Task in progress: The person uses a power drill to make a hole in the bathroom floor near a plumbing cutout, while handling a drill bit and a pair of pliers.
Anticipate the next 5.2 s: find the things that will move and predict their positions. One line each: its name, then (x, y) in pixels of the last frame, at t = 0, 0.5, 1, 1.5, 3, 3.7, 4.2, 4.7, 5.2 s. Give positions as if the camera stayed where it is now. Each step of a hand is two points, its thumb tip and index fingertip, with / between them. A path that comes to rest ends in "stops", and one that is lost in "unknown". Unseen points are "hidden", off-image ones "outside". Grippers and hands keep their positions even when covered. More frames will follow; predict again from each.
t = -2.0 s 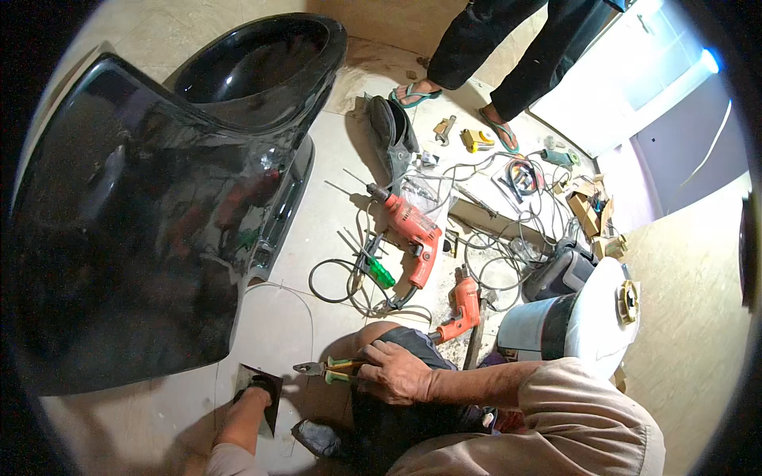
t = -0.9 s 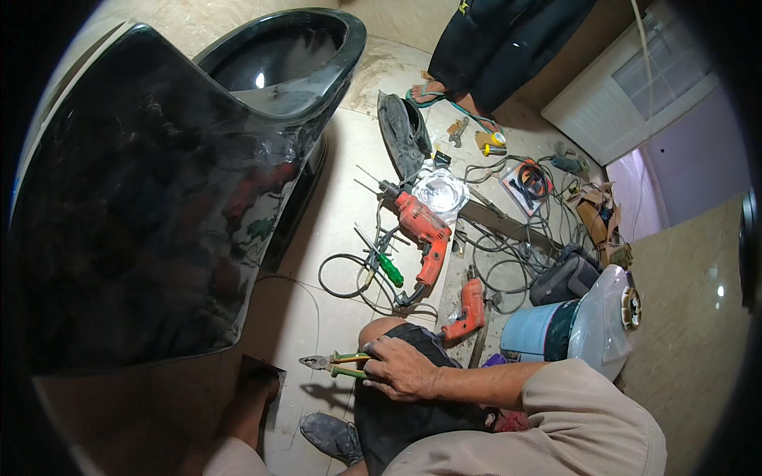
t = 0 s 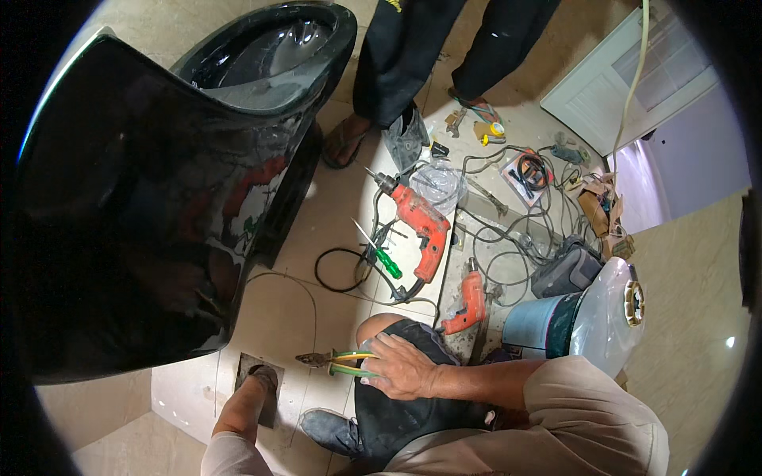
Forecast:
green and yellow pliers: (332, 362) (331, 362) (331, 361) (335, 361) (332, 360) (331, 358) (332, 359) (332, 359) (361, 320)
left hand: (268, 387)/(267, 386) (267, 386)/(266, 384) (271, 389)/(268, 386) (269, 394)/(265, 388) (271, 392)/(266, 388) (271, 382)/(268, 378) (271, 382)/(269, 378) (264, 391)/(262, 383) (248, 391)/(254, 384)
right hand: (372, 382)/(370, 367) (370, 381)/(369, 367) (369, 381)/(368, 367) (371, 381)/(369, 365) (369, 383)/(365, 365) (368, 382)/(367, 365) (368, 381)/(368, 365) (369, 380)/(367, 363) (393, 351)/(398, 336)

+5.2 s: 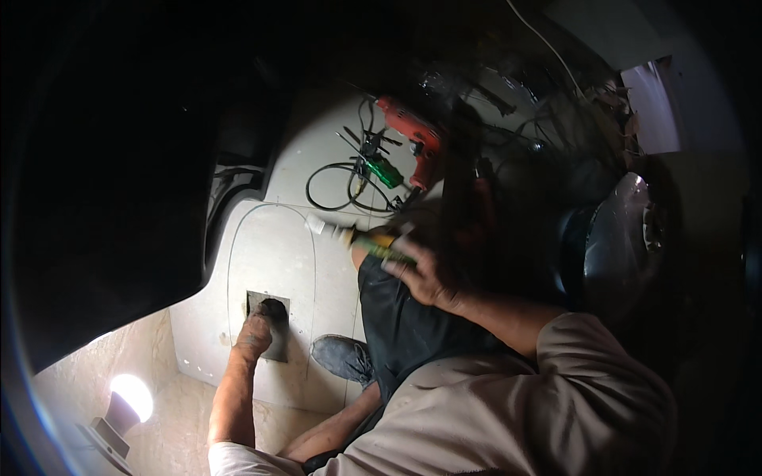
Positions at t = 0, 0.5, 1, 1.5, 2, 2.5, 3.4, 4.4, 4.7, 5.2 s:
green and yellow pliers: (354, 237) hidden hidden hidden (521, 228) hidden hidden hidden hidden hidden
orange power drill: (483, 202) (483, 202) (483, 202) (483, 202) (486, 214) (499, 195) (395, 310) (375, 329) (368, 351) (376, 378)
metal drill bit: hidden (259, 324) (298, 317) (366, 277) (332, 286) (336, 304) (265, 338) (239, 342) (207, 328) (263, 332)
left hand: (264, 328)/(269, 320) (238, 353)/(249, 342) (270, 360)/(284, 345) (340, 320)/(324, 302) (343, 297)/(352, 293) (366, 321)/(368, 317) (266, 331)/(276, 321) (252, 344)/(261, 316) (232, 368)/(255, 323) (320, 357)/(337, 368)
right hand: (392, 267)/(396, 250) (497, 218)/(504, 222) (456, 209)/(463, 178) (391, 292)/(391, 288) (471, 226)/(469, 229) (499, 197)/(496, 200) (442, 351)/(418, 314) (428, 381)/(388, 338) (401, 369)/(385, 340) (404, 361)/(395, 345)

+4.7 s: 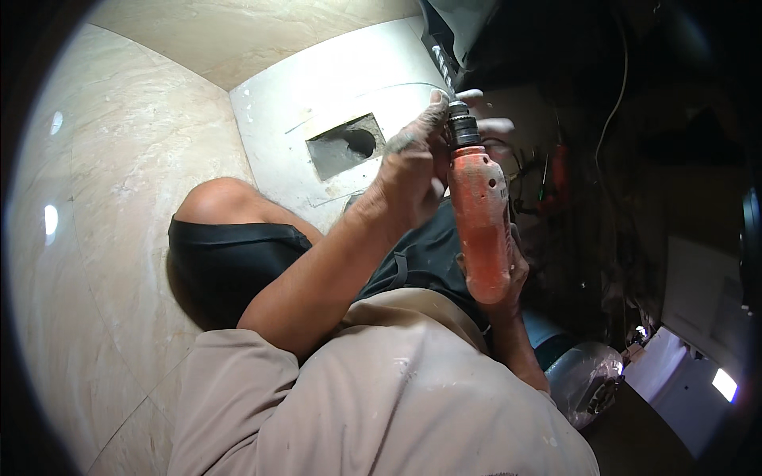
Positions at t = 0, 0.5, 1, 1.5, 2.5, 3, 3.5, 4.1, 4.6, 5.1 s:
orange power drill: (479, 214) (447, 242) (464, 248) (460, 239) (502, 210) (477, 218) (456, 232) (451, 238) stops
metal drill bit: (443, 70) (436, 123) (447, 126) (440, 118) (454, 119) (445, 127) (451, 138) (461, 142) stops
left hand: (441, 97)/(479, 109) (473, 173)/(456, 196) (483, 200)/(468, 205) (474, 181)/(466, 194) (471, 181)/(462, 183) (460, 183)/(454, 183) (461, 180)/(461, 194) (453, 174)/(466, 184) stops
right hand: (460, 257)/(486, 225) (444, 264)/(461, 245) (447, 263)/(463, 256) (449, 261)/(460, 252) (548, 178)/(566, 179) (517, 156)/(528, 154) (545, 143)/(555, 137) (483, 193)/(477, 169) (479, 180)/(481, 175) (479, 183)/(481, 176)

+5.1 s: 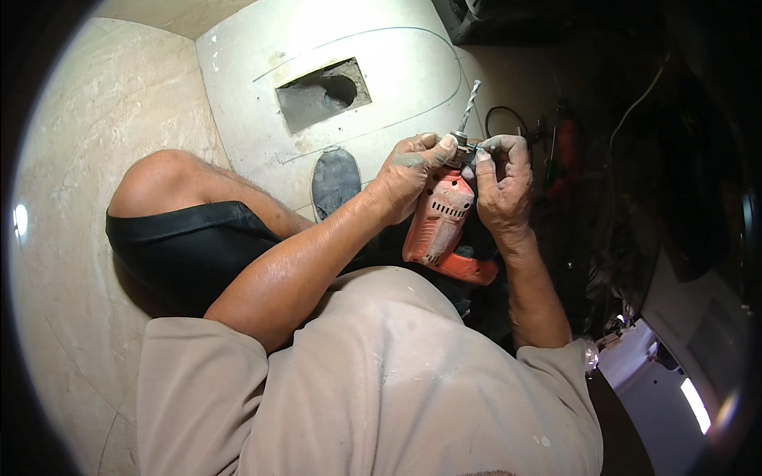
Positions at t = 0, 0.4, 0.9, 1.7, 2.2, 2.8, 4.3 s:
metal drill bit: (469, 106) (473, 106) (481, 106) (447, 127) (439, 132) (435, 127) (452, 121)
small drill chuck key: (472, 150) (473, 151) (475, 149) (452, 157) (448, 158) (450, 155) (464, 155)
left hand: (450, 136)/(464, 151) (449, 131)/(469, 154) (458, 132)/(475, 155) (440, 149)/(454, 168) (432, 150)/(449, 170) (428, 150)/(434, 162) (430, 144)/(450, 162)
right hand: (481, 154)/(485, 147) (477, 165)/(484, 152) (486, 158)/(485, 156) (459, 160)/(460, 155) (451, 158)/(453, 153) (454, 155)/(456, 151) (468, 155)/(471, 153)

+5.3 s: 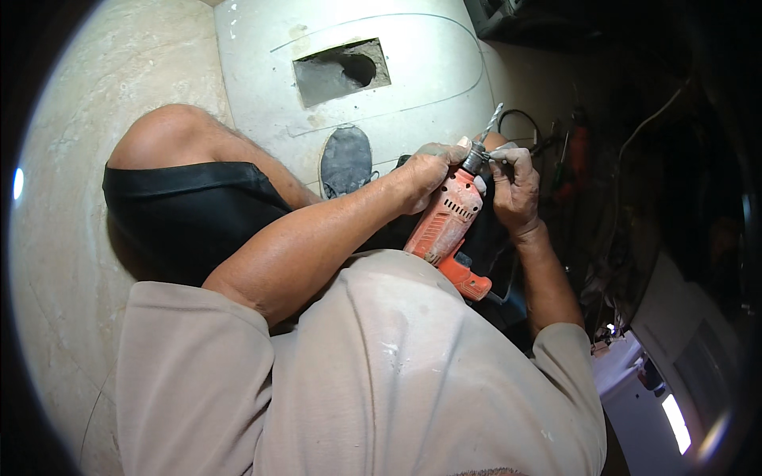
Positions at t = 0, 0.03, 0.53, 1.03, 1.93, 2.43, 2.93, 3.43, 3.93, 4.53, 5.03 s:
orange power drill: (446, 217) (447, 217) (444, 222) (442, 224) (450, 204) (450, 209) (447, 206) (444, 201) (453, 130) (408, 4) outside
metal drill bit: (492, 123) (492, 123) (479, 123) (475, 127) (491, 108) (486, 109) (482, 108) (473, 104) (422, 65) (344, 22) (332, 9)
small drill chuck key: (492, 158) (492, 159) (479, 158) (473, 160) (493, 144) (486, 141) (484, 137) hidden hidden hidden hidden
left hand: (464, 140)/(483, 166) (465, 141)/(483, 166) (464, 144)/(477, 171) (458, 142)/(470, 173) (484, 154)/(486, 156) (483, 160)/(486, 155) (478, 161)/(480, 159) (475, 148)/(469, 151) (425, 50)/(430, 63) (178, 197)/(173, 167) (153, 151)/(152, 133)
right hand: (491, 160)/(495, 156) (492, 160)/(495, 156) (489, 162)/(484, 157) (482, 164)/(478, 153) (498, 151)/(496, 144) (497, 144)/(499, 144) (488, 128)/(485, 138) (535, 111)/(537, 111) (488, 171)/(491, 129) (427, 31)/(428, 27) (413, 17)/(414, 14)

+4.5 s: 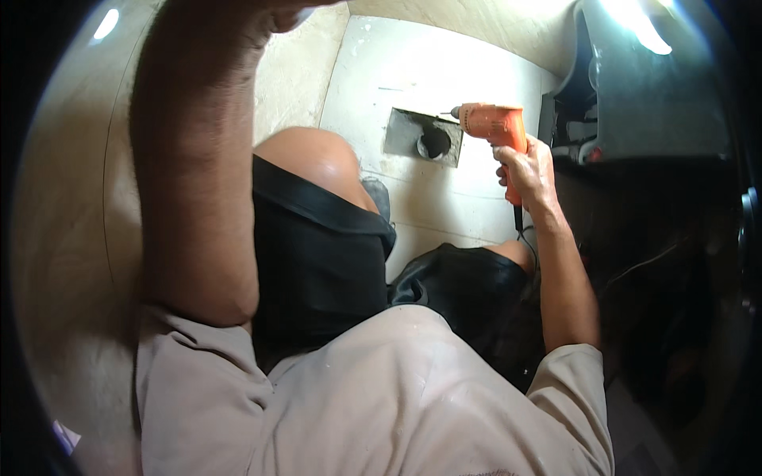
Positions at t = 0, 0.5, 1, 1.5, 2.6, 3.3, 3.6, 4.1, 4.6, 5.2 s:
orange power drill: (495, 124) (487, 110) (497, 119) (449, 84) (446, 76) (450, 85) stops
metal drill bit: (444, 114) (438, 96) (435, 86) (432, 76) (429, 69) (431, 75) (432, 75) (433, 75) stops
left hand: (298, 194)/(297, 165) (283, 138)/(281, 121) (479, 35)/(470, 28) (496, 83)/(477, 76) (497, 63)/(485, 73) (505, 78)/(495, 88) (504, 76)/(493, 85) (504, 76)/(491, 86) (501, 80)/(486, 88) (507, 79)/(495, 92)
right hand: (499, 152)/(500, 148) (494, 136)/(494, 132) (488, 125)/(498, 118) (477, 121)/(487, 119) (474, 116)/(489, 100) (470, 123)/(487, 112) (473, 126)/(488, 114) (473, 127)/(489, 117) (470, 134)/(488, 122) (475, 122)/(494, 117)

